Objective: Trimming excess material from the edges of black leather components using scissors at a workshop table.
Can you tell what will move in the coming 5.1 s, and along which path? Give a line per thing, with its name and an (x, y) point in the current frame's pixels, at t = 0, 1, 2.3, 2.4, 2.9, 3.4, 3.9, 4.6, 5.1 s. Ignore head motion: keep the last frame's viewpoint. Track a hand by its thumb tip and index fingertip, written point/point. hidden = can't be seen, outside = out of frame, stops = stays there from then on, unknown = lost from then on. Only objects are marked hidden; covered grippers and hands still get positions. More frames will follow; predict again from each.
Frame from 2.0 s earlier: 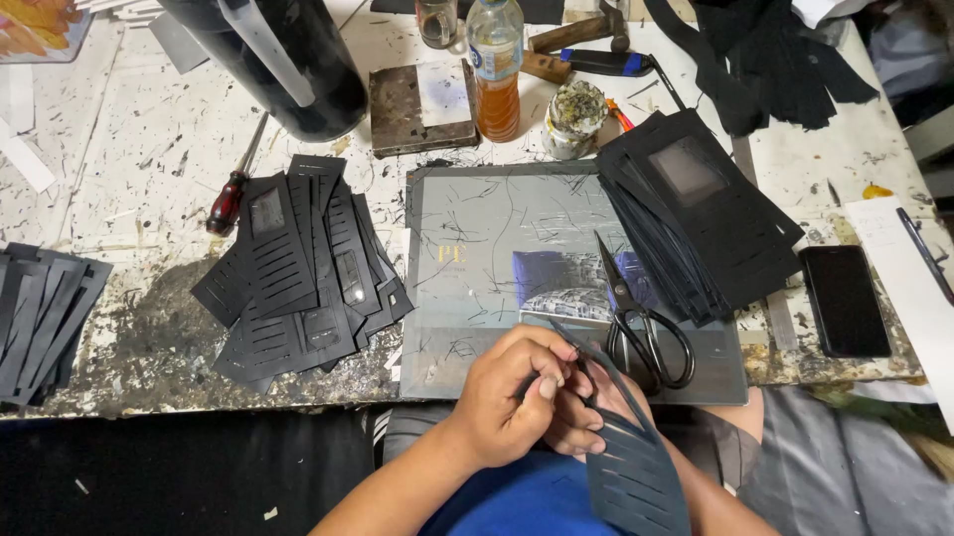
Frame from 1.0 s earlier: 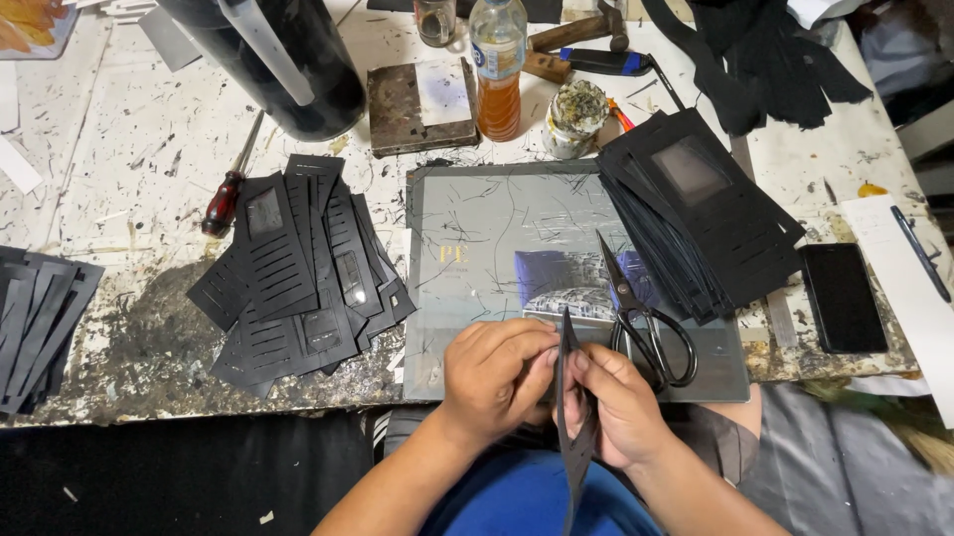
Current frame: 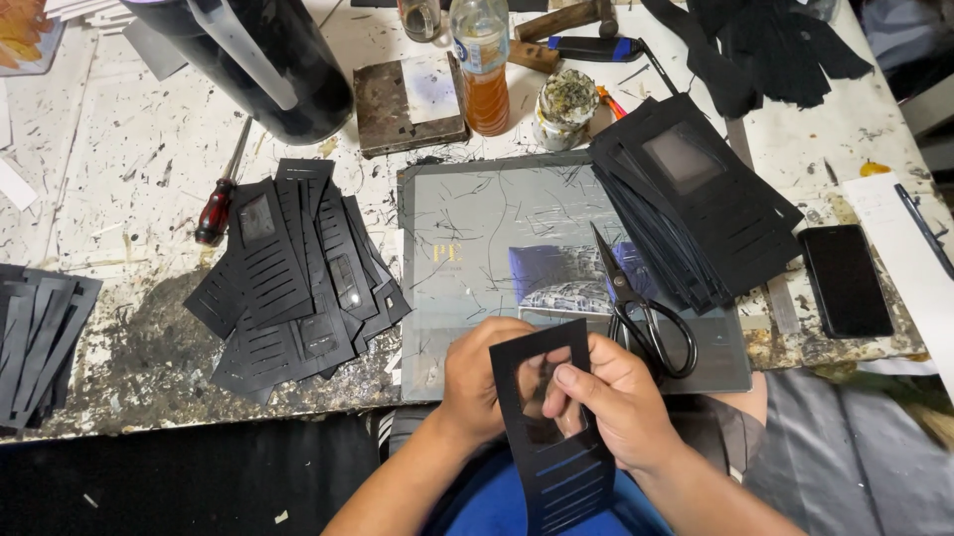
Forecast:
left hand: (535, 353)/(541, 345) (516, 355)/(517, 371) (526, 354)/(493, 308) (528, 351)/(495, 310) (530, 356)/(524, 316) (524, 361)/(527, 347) (523, 353)/(508, 375) (521, 352)/(521, 361) (528, 353)/(543, 335)

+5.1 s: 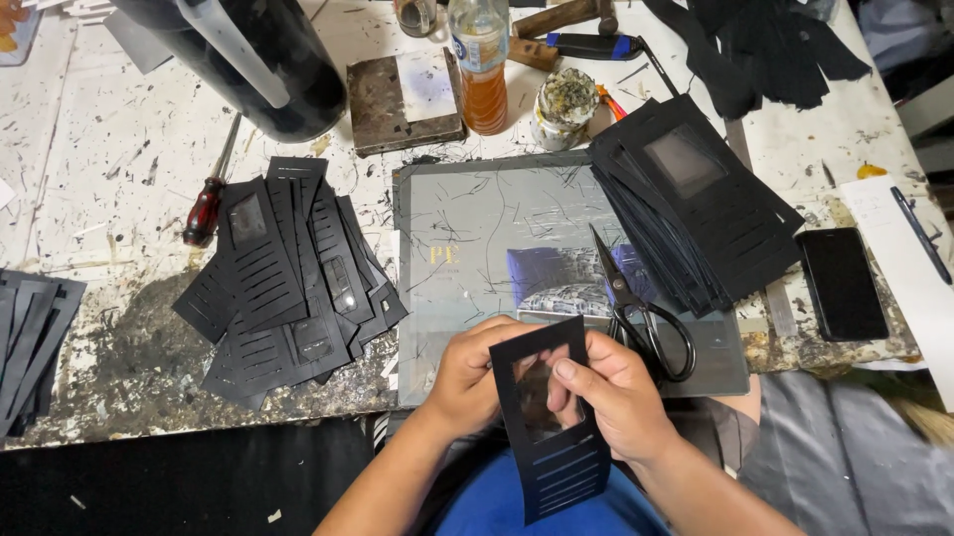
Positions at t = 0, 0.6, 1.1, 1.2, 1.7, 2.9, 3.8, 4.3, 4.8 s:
black leather panel with clear window: (550, 418) (570, 398) (514, 365) (505, 370) (455, 366) (512, 403) (492, 378) (537, 407) (543, 418)
black-handled scissors: (626, 301) (626, 301) (626, 301) (626, 301) (622, 301) (641, 332) (605, 406) (649, 334) (598, 316)
left hand: (534, 351)/(549, 332) (482, 313)/(498, 308) (523, 386)/(516, 284) (491, 369)/(517, 284) (390, 320)/(469, 284) (501, 328)/(543, 351) (499, 347)/(503, 292) (550, 379)/(553, 348) (569, 348)/(562, 359)
right hand: (559, 363)/(555, 365) (592, 353)/(584, 349) (512, 439)/(508, 359) (506, 444)/(500, 373) (631, 358)/(657, 330) (587, 370)/(600, 356) (643, 455)/(602, 440) (584, 409)/(596, 370) (550, 394)/(572, 347)

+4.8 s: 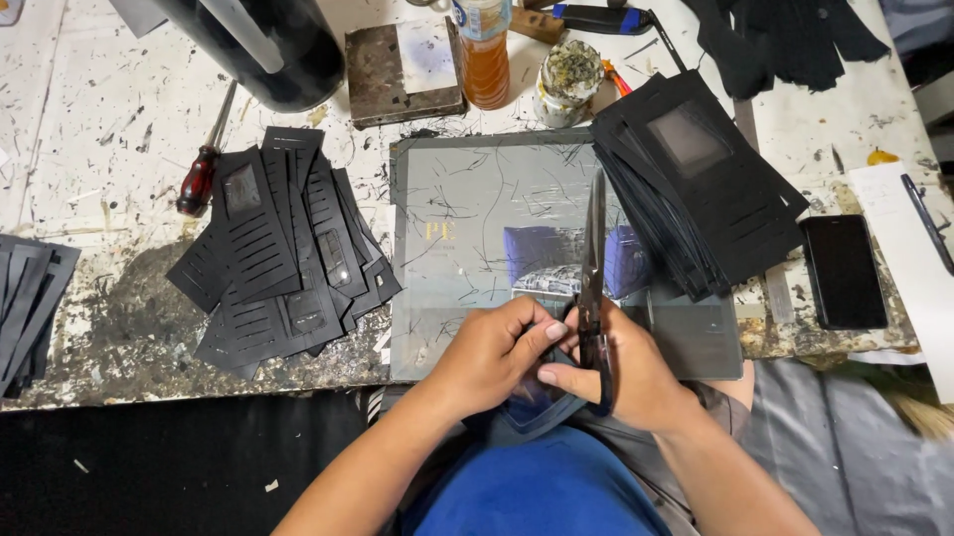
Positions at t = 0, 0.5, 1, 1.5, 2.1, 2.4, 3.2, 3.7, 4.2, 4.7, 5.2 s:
black leather panel with clear window: (534, 399) (536, 401) (523, 402) (526, 397) (481, 372) (473, 364) (480, 374) (488, 370) (575, 396) (852, 213) (731, 162)
black-handled scissors: (593, 298) (601, 298) (626, 285) (630, 286) (609, 384) (598, 401) (603, 400) (609, 337) (589, 315) stops
left hand: (562, 330)/(555, 341) (533, 383)/(559, 316) (545, 364)/(559, 304) (544, 369)/(560, 301) (487, 327)/(493, 250) (479, 328)/(484, 243) (492, 343)/(502, 256) (495, 338)/(504, 257) (573, 374)/(571, 368) (482, 316)/(484, 313) (511, 321)/(510, 308)
right hand: (542, 375)/(566, 329) (547, 363)/(564, 332) (559, 362)/(583, 324) (566, 345)/(588, 321) (631, 448)/(592, 409) (634, 463)/(599, 434) (618, 459)/(603, 419) (598, 385)/(613, 372) (573, 421)/(584, 405) (859, 222)/(865, 220) (665, 220)/(760, 136)

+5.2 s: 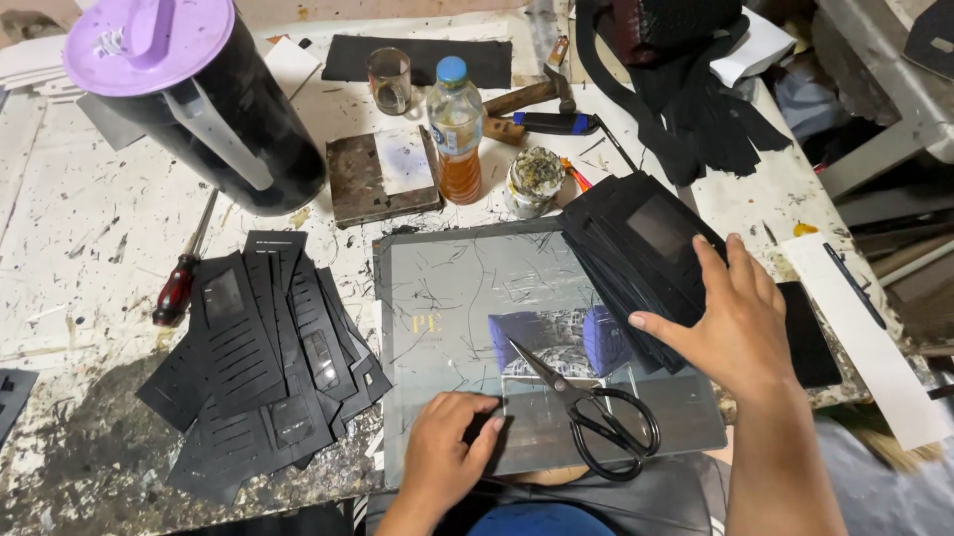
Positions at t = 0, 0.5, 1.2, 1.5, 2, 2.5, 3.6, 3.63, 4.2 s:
black-handled scissors: (571, 396) (571, 396) (568, 376) (563, 371) (568, 370) (576, 369) (579, 398) (577, 397) (570, 394)
black leather panel with clear window: (237, 332) (237, 332) (237, 332) (237, 332) (237, 332) (281, 350) (304, 365) stops
left hand: (501, 421)/(498, 405) (504, 405)/(501, 397) (502, 416)/(497, 407) (493, 426)/(488, 414) (388, 378)/(375, 359) (291, 401)/(265, 363) (344, 388)/(271, 371) (341, 389)/(271, 373) (341, 400)/(267, 377)
right hand: (634, 315)/(703, 237) (620, 380)/(637, 360) (584, 409)/(599, 386) (599, 402)/(607, 396) (606, 394)/(612, 394) (610, 387)/(616, 389) (588, 426)/(589, 413) (583, 437)/(587, 413) (567, 450)/(582, 409)

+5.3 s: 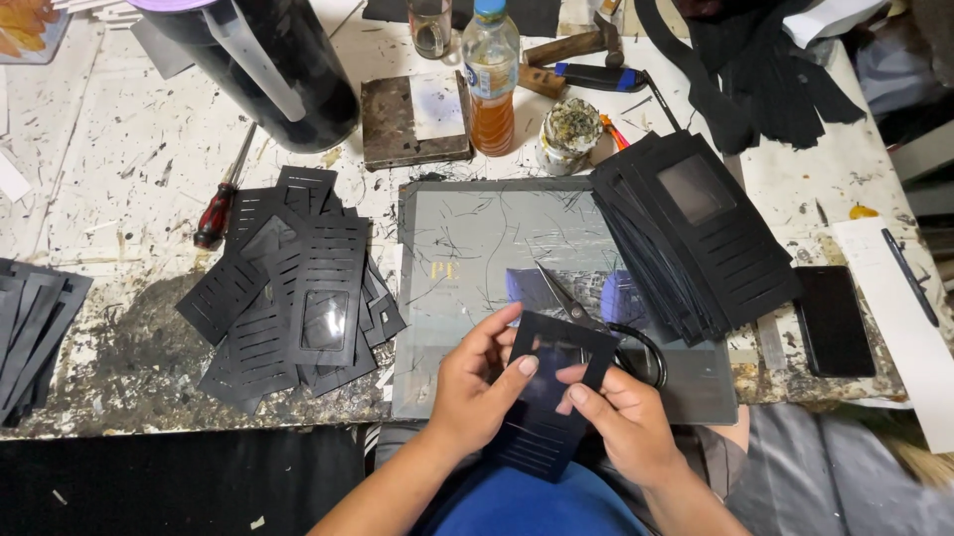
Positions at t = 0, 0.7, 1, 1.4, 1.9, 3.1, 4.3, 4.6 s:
black leather panel with clear window: (546, 396) (505, 430) (530, 425) (537, 431) (536, 435) (489, 421) (519, 424) (510, 435)
left hand: (530, 361)/(518, 307) (523, 342)/(546, 338) (536, 353)/(546, 347) (545, 368)/(541, 361) (541, 366)/(537, 366) (503, 336)/(511, 335) (534, 354)/(537, 359) (540, 355)/(549, 378)
right hand: (574, 389)/(560, 376) (565, 383)/(565, 345) (576, 352)/(569, 346) (559, 367)/(561, 366) (556, 370)/(558, 380) (569, 368)/(566, 365) (567, 371)/(561, 364) (574, 380)/(574, 380)

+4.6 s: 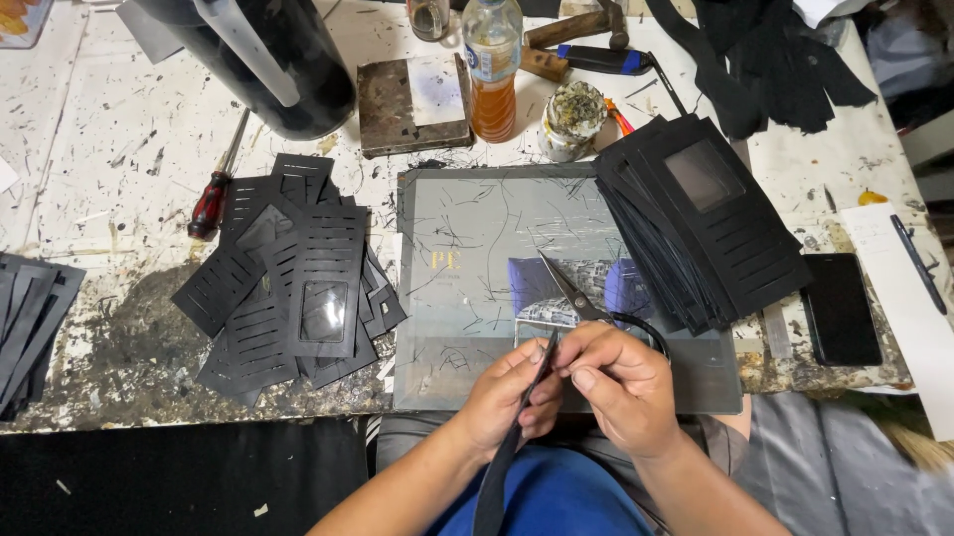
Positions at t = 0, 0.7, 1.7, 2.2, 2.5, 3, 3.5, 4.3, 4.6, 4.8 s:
black leather panel with clear window: (513, 429) (508, 429) (551, 407) (550, 412) (547, 412) (550, 408) (547, 396) stops
left hand: (542, 347)/(551, 369) (534, 348)/(539, 368) (527, 347)/(521, 306) (528, 352)/(506, 327) (526, 350)/(498, 306) (528, 347)/(510, 322) (525, 330)/(506, 292) (528, 331)/(514, 309) (531, 323)/(505, 285) (529, 326)/(509, 294)
right hand: (578, 373)/(578, 373) (560, 379)/(560, 375) (565, 350)/(573, 364) (557, 355)/(566, 371) (558, 354)/(567, 373) (553, 345)/(556, 346) (550, 321)/(549, 333) (544, 319)/(548, 339) stops

